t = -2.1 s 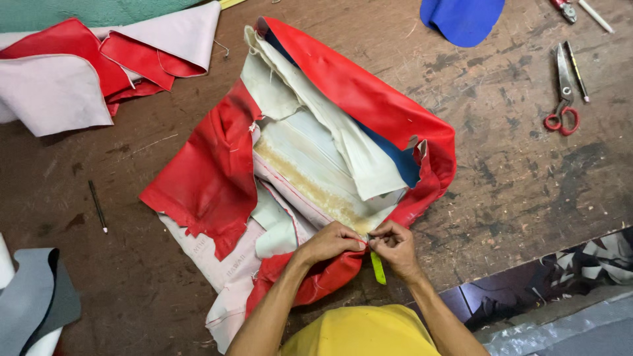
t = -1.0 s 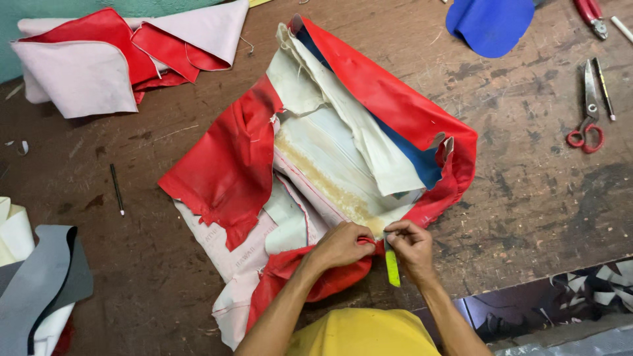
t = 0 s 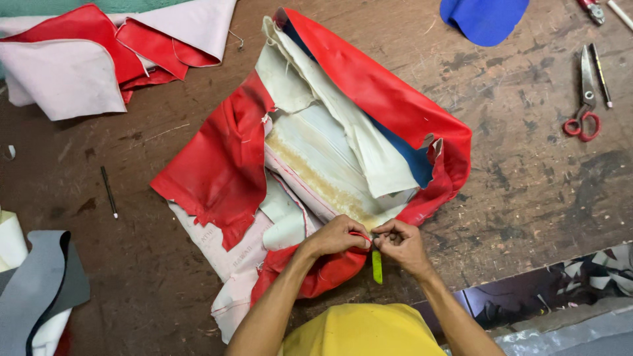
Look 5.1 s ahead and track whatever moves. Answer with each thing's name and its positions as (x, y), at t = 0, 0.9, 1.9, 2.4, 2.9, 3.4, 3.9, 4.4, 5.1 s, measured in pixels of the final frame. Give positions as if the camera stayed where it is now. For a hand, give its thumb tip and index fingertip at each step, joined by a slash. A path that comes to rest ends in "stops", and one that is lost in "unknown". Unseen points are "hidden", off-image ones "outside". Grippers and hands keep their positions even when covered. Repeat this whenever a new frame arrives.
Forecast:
red vinyl seat cover: (312, 168) (315, 166) (356, 161) (351, 170) (359, 180) (358, 156) (352, 148) (343, 151) (352, 151)
blade with yellow-green handle: (377, 263) (371, 257) (417, 238) (424, 238) (466, 272) (466, 255) (447, 238) (444, 233) (446, 231)
left hand: (366, 244)/(367, 245) (361, 239)/(364, 241) (347, 303)/(311, 267) (286, 280)/(278, 267) (289, 200)/(296, 189) (294, 211)/(277, 192) (294, 221)/(280, 208) (301, 219)/(288, 205) (301, 219)/(292, 203)
right hand: (376, 239)/(375, 233) (377, 237)/(375, 227) (420, 217)/(414, 206) (420, 215)/(414, 206) (462, 250)/(456, 240) (462, 234)/(455, 224) (441, 219)/(436, 211) (441, 215)/(436, 209) (444, 214)/(438, 209)

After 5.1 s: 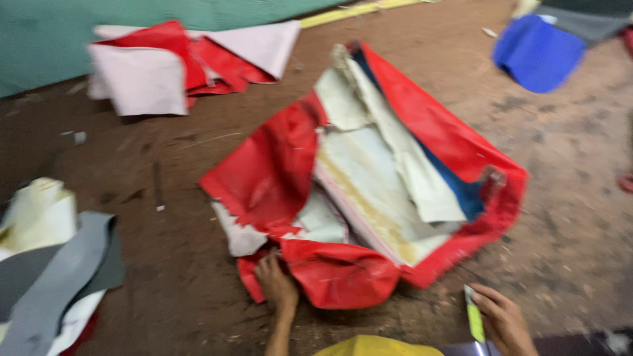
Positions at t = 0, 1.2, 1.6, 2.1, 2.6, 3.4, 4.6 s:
red vinyl seat cover: (358, 190) (367, 181) (369, 181) (363, 181) (379, 132) (396, 167) (319, 216)
blade with yellow-green handle: (475, 316) (473, 279) (473, 278) (473, 290) (480, 306) hidden (478, 293)
left hand: (282, 266)/(273, 244) (289, 260)/(276, 236) (292, 258)/(277, 234) (273, 241)/(252, 236) (432, 96)/(441, 58) (311, 160)/(297, 159) (442, 299)/(451, 283)
right hand: (473, 291)/(466, 282) (460, 262)/(458, 252) (463, 263)/(460, 253) (467, 271)/(462, 260) (476, 279)/(469, 268) (437, 239)/(450, 218) (476, 270)/(470, 251)

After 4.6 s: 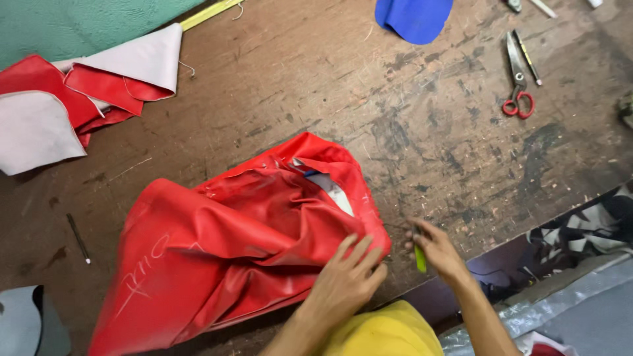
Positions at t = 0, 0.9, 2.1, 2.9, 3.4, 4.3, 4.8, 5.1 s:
red vinyl seat cover: (247, 242) (238, 225) (243, 226) (233, 223) (226, 225) (225, 228) (226, 223) (228, 222)
blade with yellow-green handle: (419, 255) (377, 227) (373, 235) (376, 221) (365, 224) (356, 226) (351, 230) (345, 227)
left hand: (374, 281)/(378, 265) (348, 208)/(349, 207) (344, 212)/(344, 209) (346, 226)/(338, 211) (332, 216)/(328, 217) (328, 220)/(327, 219) (324, 219)/(322, 219) (322, 218)/(320, 219)
right hand: (413, 236)/(406, 219) (365, 205)/(362, 201) (362, 213)/(361, 207) (371, 202)/(367, 190) (354, 206)/(344, 179) (342, 213)/(322, 184) (337, 215)/(318, 185) (337, 211)/(323, 184)

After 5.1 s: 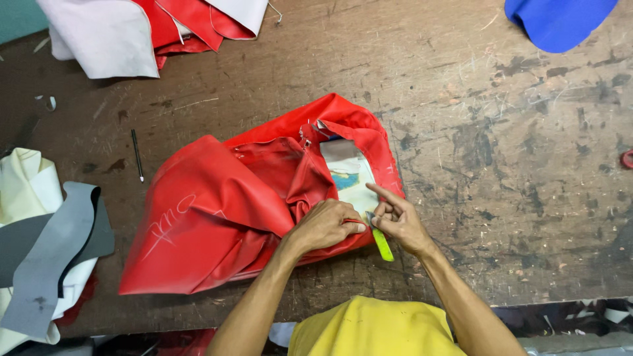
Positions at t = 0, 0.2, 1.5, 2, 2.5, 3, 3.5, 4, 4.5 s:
red vinyl seat cover: (269, 203) (266, 204) (266, 201) (262, 199) (263, 200) (262, 197) (260, 193) (258, 193) (253, 193)
blade with yellow-green handle: (381, 240) (385, 232) (376, 241) (373, 246) (369, 254) (369, 242) (373, 240) (373, 245) (368, 242)
left hand: (362, 229)/(359, 227) (363, 227)/(359, 224) (361, 226)/(361, 223) (355, 226)/(355, 224) (349, 222)/(348, 223) (348, 219)/(349, 222) (352, 213)/(350, 214) (348, 209)/(349, 213) (342, 203)/(348, 209)
right hand: (377, 222)/(371, 189) (375, 211)/(371, 205) (373, 220)/(379, 176) (368, 222)/(371, 179) (362, 231)/(364, 187) (365, 220)/(364, 197) (372, 216)/(368, 208) (369, 221)/(367, 215) (367, 219)/(365, 212)

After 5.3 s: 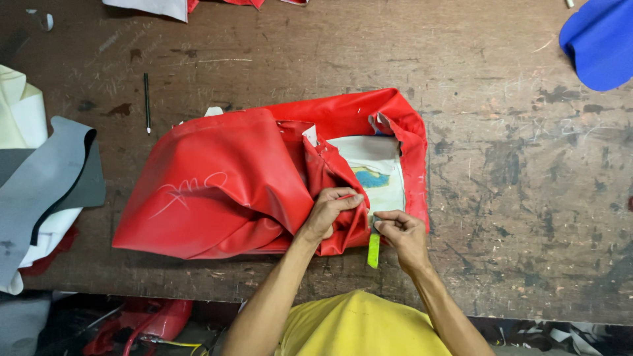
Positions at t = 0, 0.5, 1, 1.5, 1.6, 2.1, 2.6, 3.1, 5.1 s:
red vinyl seat cover: (277, 176) (276, 176) (276, 176) (276, 176) (275, 175) (275, 176) (278, 184) (257, 183) (287, 152)
blade with yellow-green handle: (374, 246) (367, 246) (366, 246) (364, 247) (362, 246) (367, 246) (405, 232) (403, 225) hidden
left hand: (359, 196)/(363, 203) (353, 190)/(357, 197) (350, 187)/(356, 197) (344, 183)/(350, 194) (344, 183)/(351, 194) (347, 180)/(354, 192) (330, 200)/(338, 154) (241, 88)/(255, 76) unknown
right hand: (379, 223)/(378, 215) (374, 225)/(371, 216) (370, 223)/(368, 215) (368, 225)/(365, 217) (366, 224)/(364, 217) (371, 224)/(367, 216) (412, 214)/(407, 202) (414, 206)/(413, 191) (360, 229)/(378, 220)

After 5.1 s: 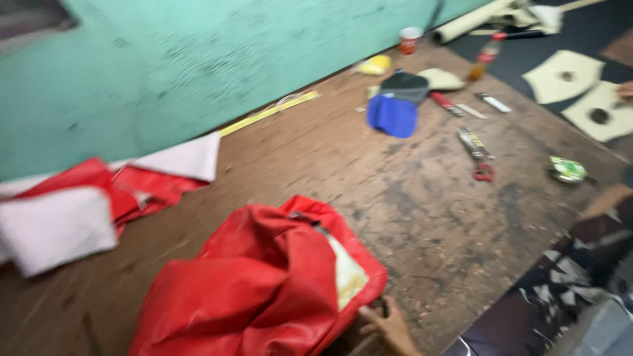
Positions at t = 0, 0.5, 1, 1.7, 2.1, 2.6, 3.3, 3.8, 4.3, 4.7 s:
red vinyl seat cover: (262, 287) (300, 268) (279, 296) (302, 283) (311, 273) (279, 256) (312, 274) (304, 283) (290, 295) (286, 295)
right hand: (363, 306)/(370, 291) (334, 317)/(348, 288) (347, 345)/(359, 302) (388, 316)/(393, 288) (351, 342)/(360, 292) (354, 336)/(361, 285) (384, 348)/(381, 318) (384, 250)/(391, 232) (413, 252)/(405, 245) (374, 223)/(370, 217)

